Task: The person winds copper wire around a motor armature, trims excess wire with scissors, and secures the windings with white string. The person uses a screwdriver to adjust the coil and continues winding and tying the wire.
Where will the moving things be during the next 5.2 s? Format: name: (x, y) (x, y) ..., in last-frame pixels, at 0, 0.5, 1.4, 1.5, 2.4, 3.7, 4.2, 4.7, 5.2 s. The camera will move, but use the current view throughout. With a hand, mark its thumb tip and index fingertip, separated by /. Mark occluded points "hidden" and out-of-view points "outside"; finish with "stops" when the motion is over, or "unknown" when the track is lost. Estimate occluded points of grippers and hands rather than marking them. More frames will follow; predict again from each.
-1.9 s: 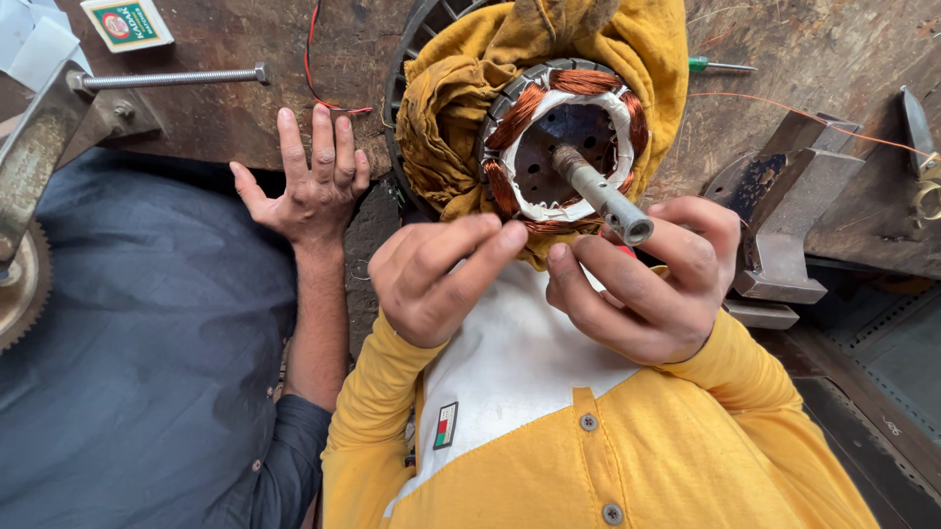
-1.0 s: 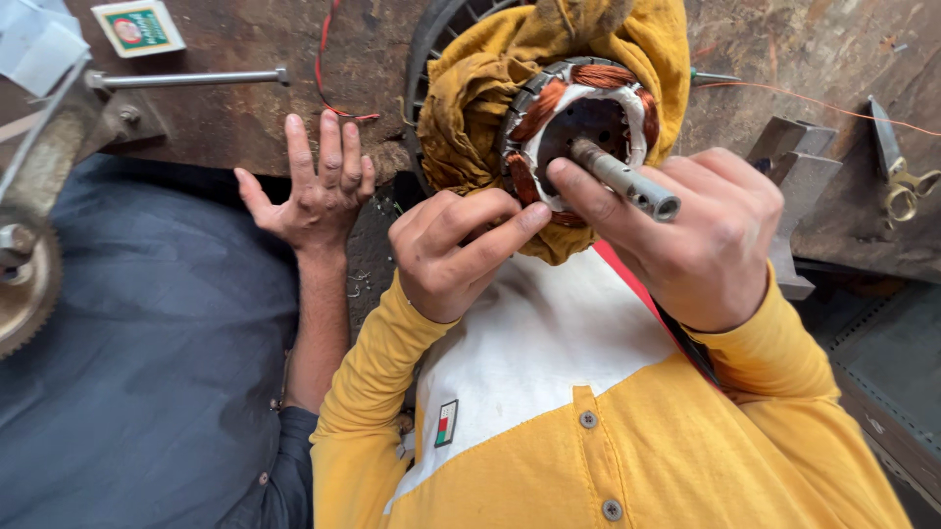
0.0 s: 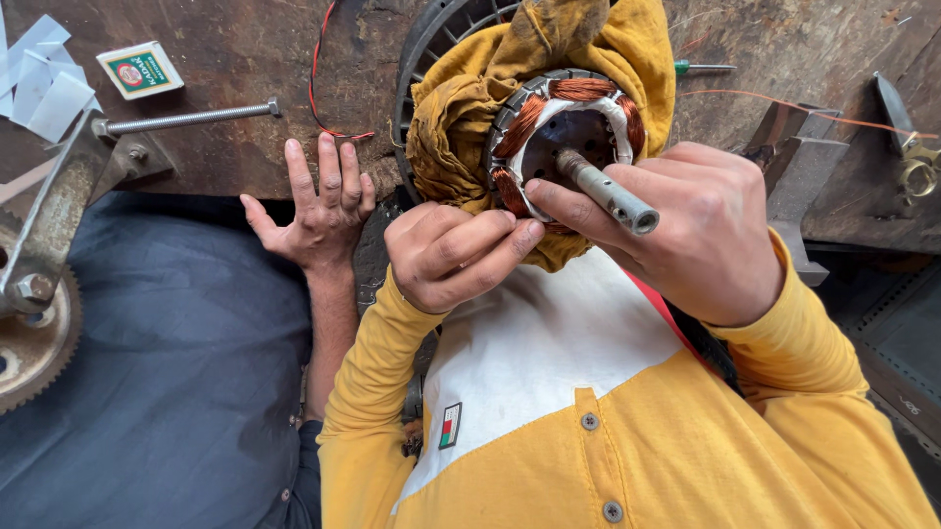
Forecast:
left hand: (518, 237)/(536, 231) (519, 237)/(536, 232) (506, 240)/(534, 227) (508, 238)/(534, 226) (516, 230)/(525, 234) (510, 226)/(537, 223) (517, 222)/(537, 221) (509, 230)/(540, 225) (541, 248)/(554, 242)
right hand: (576, 214)/(527, 184) (587, 212)/(542, 191) (578, 201)/(561, 200) (588, 203)/(572, 203) (575, 224)/(513, 214) (582, 210)/(549, 169) (551, 213)/(471, 196) (578, 207)/(548, 170) (607, 213)/(547, 178)

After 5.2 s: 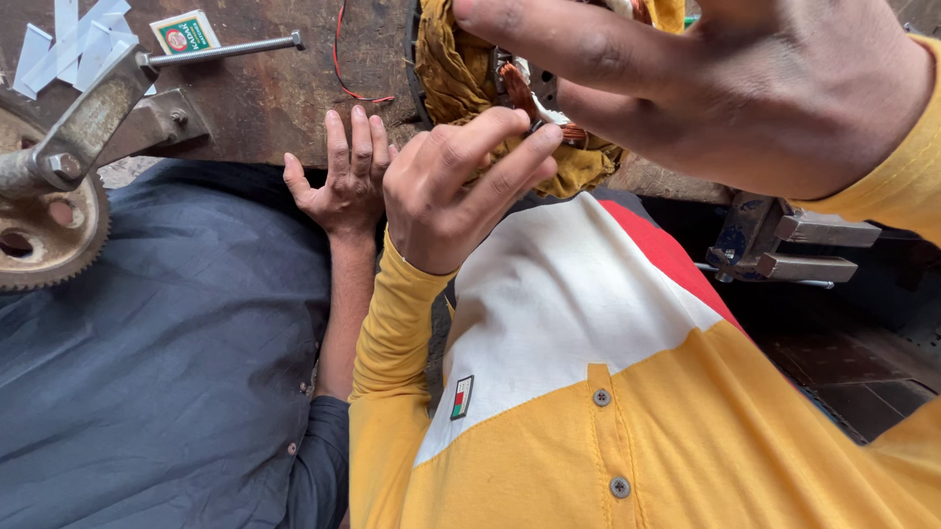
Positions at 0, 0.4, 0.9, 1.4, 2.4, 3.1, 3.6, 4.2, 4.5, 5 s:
thin copper wire strand: hidden hidden hidden hidden (598, 141) (617, 170) (850, 138) (786, 251) hidden hidden
left hand: (551, 160)/(556, 131) (542, 145)/(531, 127) (517, 118)/(505, 86) (550, 88)/(546, 81) (512, 198)/(503, 167) (384, 185)/(357, 145) (304, 165)/(343, 130) (299, 151)/(339, 119) (564, 144)/(531, 112) (575, 153)/(551, 122)
right hand: (610, 100)/(541, 55) (602, 98)/(557, 59) (646, 84)/(673, 68) (663, 225)/(679, 202) (710, 148)/(671, 128) (657, 187)/(663, 182) outside (939, 322)/outside outside (665, 65)/(656, 44)

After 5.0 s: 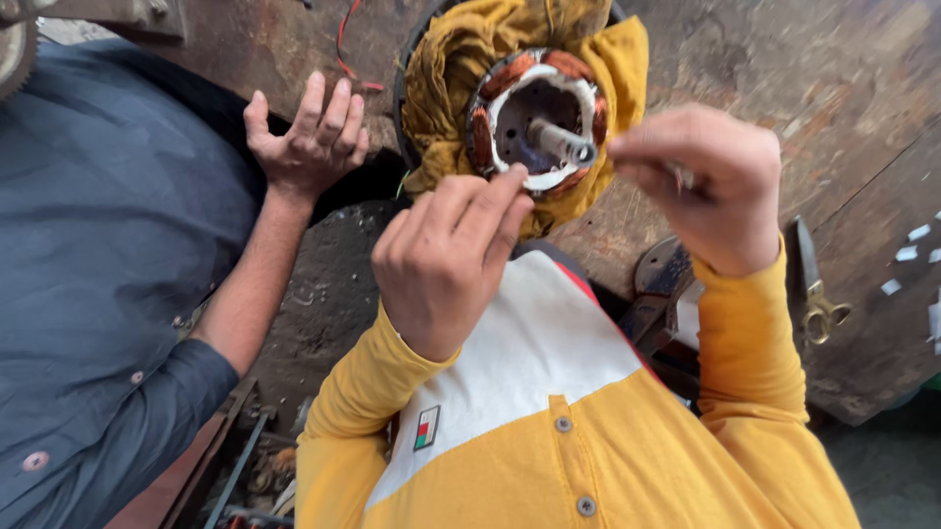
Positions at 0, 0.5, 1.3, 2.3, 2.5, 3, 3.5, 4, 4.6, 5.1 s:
thin copper wire strand: hidden hidden hidden (626, 284) (649, 264) (595, 290) (595, 253) (582, 268) (585, 250) (604, 216)
left hand: (522, 205)/(512, 170) (492, 310)/(499, 284) (536, 220)/(559, 185) (590, 293)/(597, 272) (565, 286)/(569, 267) (585, 305)/(578, 286) (554, 312)/(536, 273) (560, 303)/(544, 289) (559, 295)/(546, 273) (568, 308)/(543, 249)
right hand: (614, 164)/(614, 143) (659, 155)/(642, 129) unknown

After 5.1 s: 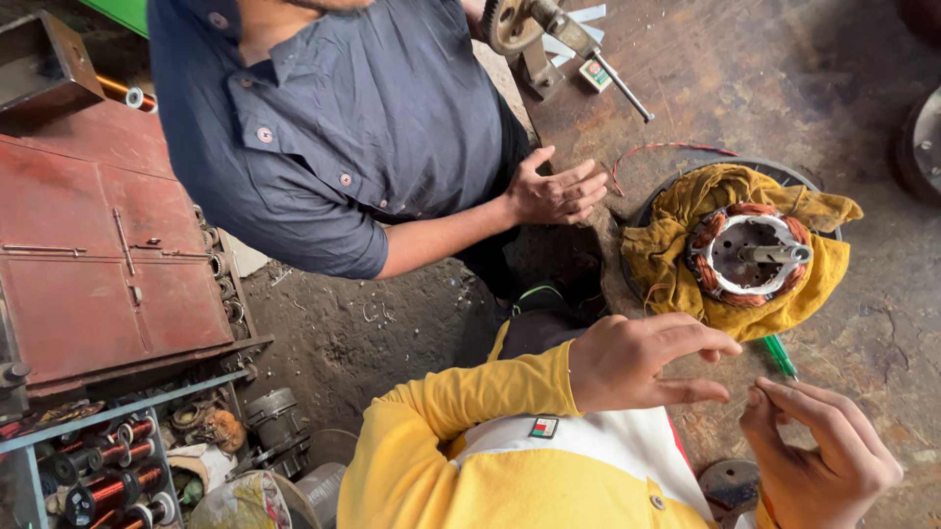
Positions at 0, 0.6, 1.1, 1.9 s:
thin copper wire strand: (750, 376) (713, 364) (718, 362) (711, 356)
left hand: (720, 402)/(725, 353) (689, 373)/(680, 356) (689, 396)/(711, 355) (679, 361)/(727, 360)
right hand: (754, 398)/(773, 389) (730, 370)/(753, 365) (746, 365)/(744, 357) (720, 364)/(728, 350)

